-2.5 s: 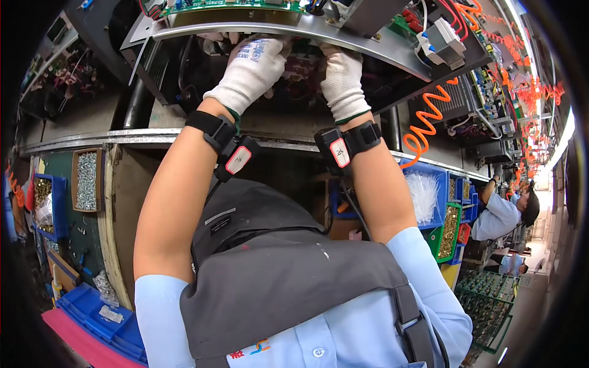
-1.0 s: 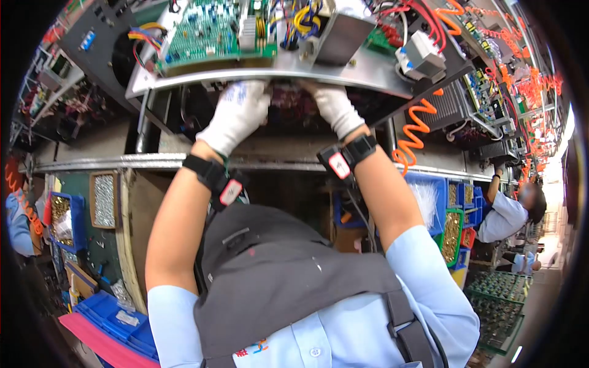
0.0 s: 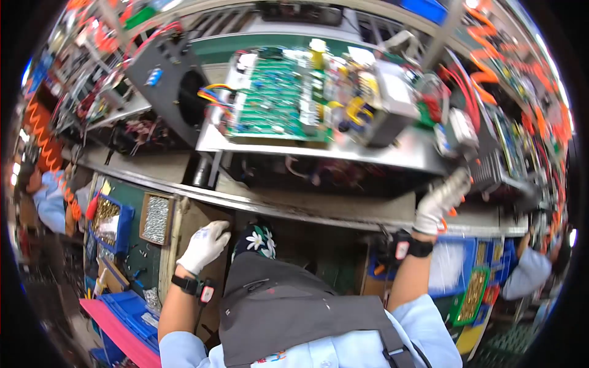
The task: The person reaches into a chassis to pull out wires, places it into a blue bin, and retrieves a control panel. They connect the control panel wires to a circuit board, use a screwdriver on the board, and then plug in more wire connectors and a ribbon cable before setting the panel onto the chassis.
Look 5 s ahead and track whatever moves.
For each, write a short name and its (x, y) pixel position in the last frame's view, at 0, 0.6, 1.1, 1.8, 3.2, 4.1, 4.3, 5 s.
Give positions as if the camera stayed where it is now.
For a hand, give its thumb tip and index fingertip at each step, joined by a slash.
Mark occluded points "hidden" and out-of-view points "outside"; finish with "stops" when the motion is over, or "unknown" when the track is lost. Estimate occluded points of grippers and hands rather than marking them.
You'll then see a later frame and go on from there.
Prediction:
metal chassis with green circuit board: (336, 120) (344, 115) (332, 102) (345, 118) (320, 87) stops
dark control panel with knobs and red wires: hidden hidden hidden hidden outside (59, 325) (237, 317) (364, 311)
left hand: (228, 234)/(227, 222) (226, 61)/(231, 64) (216, 65)/(228, 72) (212, 189)/(205, 186) unknown
right hand: (447, 172)/(459, 169) (478, 168)/(465, 176) (454, 101)/(448, 98) (383, 60)/(375, 68) (124, 288)/(120, 262) outside/(172, 354) (263, 327)/(234, 309) (396, 329)/(388, 307)

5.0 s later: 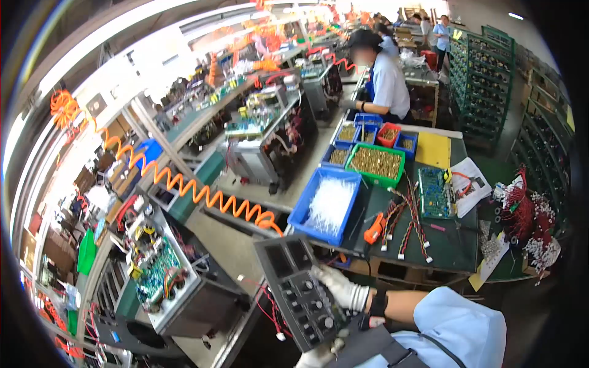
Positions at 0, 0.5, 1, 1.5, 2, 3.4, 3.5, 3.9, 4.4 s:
dark control panel with knobs and red wires: (299, 293) (307, 341) (261, 359) (143, 294) (140, 327) (129, 297) (126, 296) (141, 307) (119, 294)
left hand: (319, 323)/(336, 320) (297, 345)/(310, 336) (211, 340)/(235, 324) (127, 273)/(139, 268) (141, 307)/(185, 302) (125, 291)/(130, 276) (122, 295)/(127, 280) (120, 326)/(129, 314) (106, 305)/(111, 299)
right hand: (314, 270)/(305, 272) (302, 343)/(296, 329) outside (158, 322)/(154, 317) (107, 356)/(101, 338) (151, 274)/(152, 269) (160, 287)/(160, 280) (146, 281)/(152, 279) (132, 236)/(139, 241)

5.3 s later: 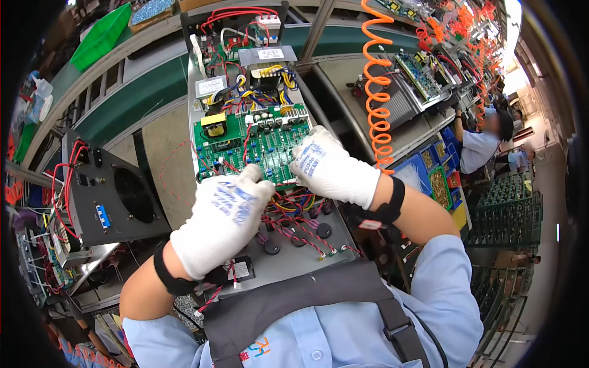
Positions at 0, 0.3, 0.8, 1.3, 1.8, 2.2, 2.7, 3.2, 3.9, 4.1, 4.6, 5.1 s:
dark control panel with knobs and red wires: (276, 248) (270, 246) (273, 241) (274, 237) (277, 242) (273, 247) (265, 250) (269, 248) (262, 245) (267, 242) (268, 248) (261, 251)
left hand: (256, 201)/(256, 197) (264, 205)/(266, 178) (251, 219)/(260, 213) (245, 218)/(254, 210) (246, 220)/(254, 211) (248, 215)/(255, 210) (239, 190)/(236, 157) (257, 177)/(263, 175) (223, 192)/(231, 185) (226, 193)/(230, 184) (232, 189)/(239, 174) (223, 214)/(229, 204)
right hand: (304, 179)/(309, 172) (305, 180)/(308, 173) (307, 178)/(306, 177) (307, 181)/(307, 177) (304, 180)/(303, 173) (284, 192)/(285, 186) (269, 166)/(269, 165) (306, 134)/(308, 131) (315, 137)/(324, 133) (312, 136)/(318, 135) (279, 221)/(277, 211) (274, 197)/(275, 198)

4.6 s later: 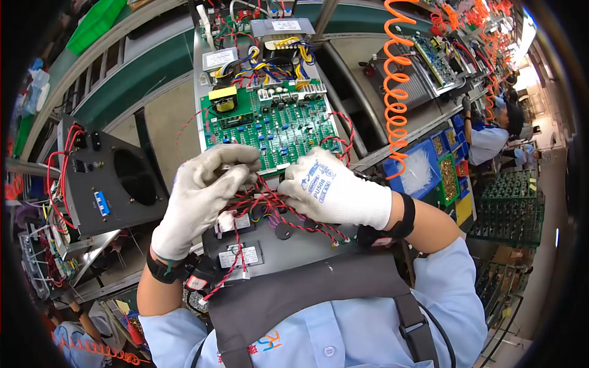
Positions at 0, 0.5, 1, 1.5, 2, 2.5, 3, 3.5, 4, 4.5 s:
metal chassis with green circuit board: (262, 87) (262, 87) (262, 87) (262, 87) (262, 87) (262, 87) (271, 108) (281, 124) (270, 114) (270, 114)
dark control panel with knobs and red wires: (283, 237) (280, 237) (283, 236) (282, 234) (284, 234) (279, 236) (311, 232) (346, 198) (339, 181) (330, 183)
left hand: (244, 171)/(251, 154) (232, 199)/(240, 187) (282, 180)/(273, 166) (227, 180)/(232, 173) (220, 189)/(229, 182) (190, 202)/(206, 194) (217, 215)/(218, 198) (271, 219)/(261, 205) (291, 288)/(283, 291) (314, 295)/(307, 296)
right hand: (293, 206)/(290, 194) (293, 181)/(293, 182) (286, 176)/(273, 140) (314, 159)/(318, 157) (315, 164)/(314, 159) (352, 208)/(352, 194) (372, 199)/(366, 187) (390, 169)/(385, 162) (383, 181)/(381, 158) (387, 266)/(386, 268)

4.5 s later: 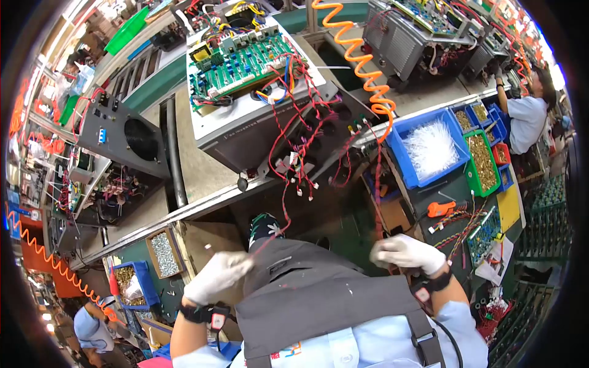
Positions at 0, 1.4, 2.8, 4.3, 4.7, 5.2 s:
left hand: (254, 264)/(252, 268) (209, 167)/(210, 150) (215, 133)/(225, 142) (216, 114)/(210, 108) (210, 108)/(202, 104) (238, 114)/(243, 90)
right hand: (378, 253)/(380, 258) (234, 163)/(232, 166) (222, 180)/(222, 201) (412, 214)/(409, 209) (469, 227)/(467, 228) (463, 239)/(464, 242)

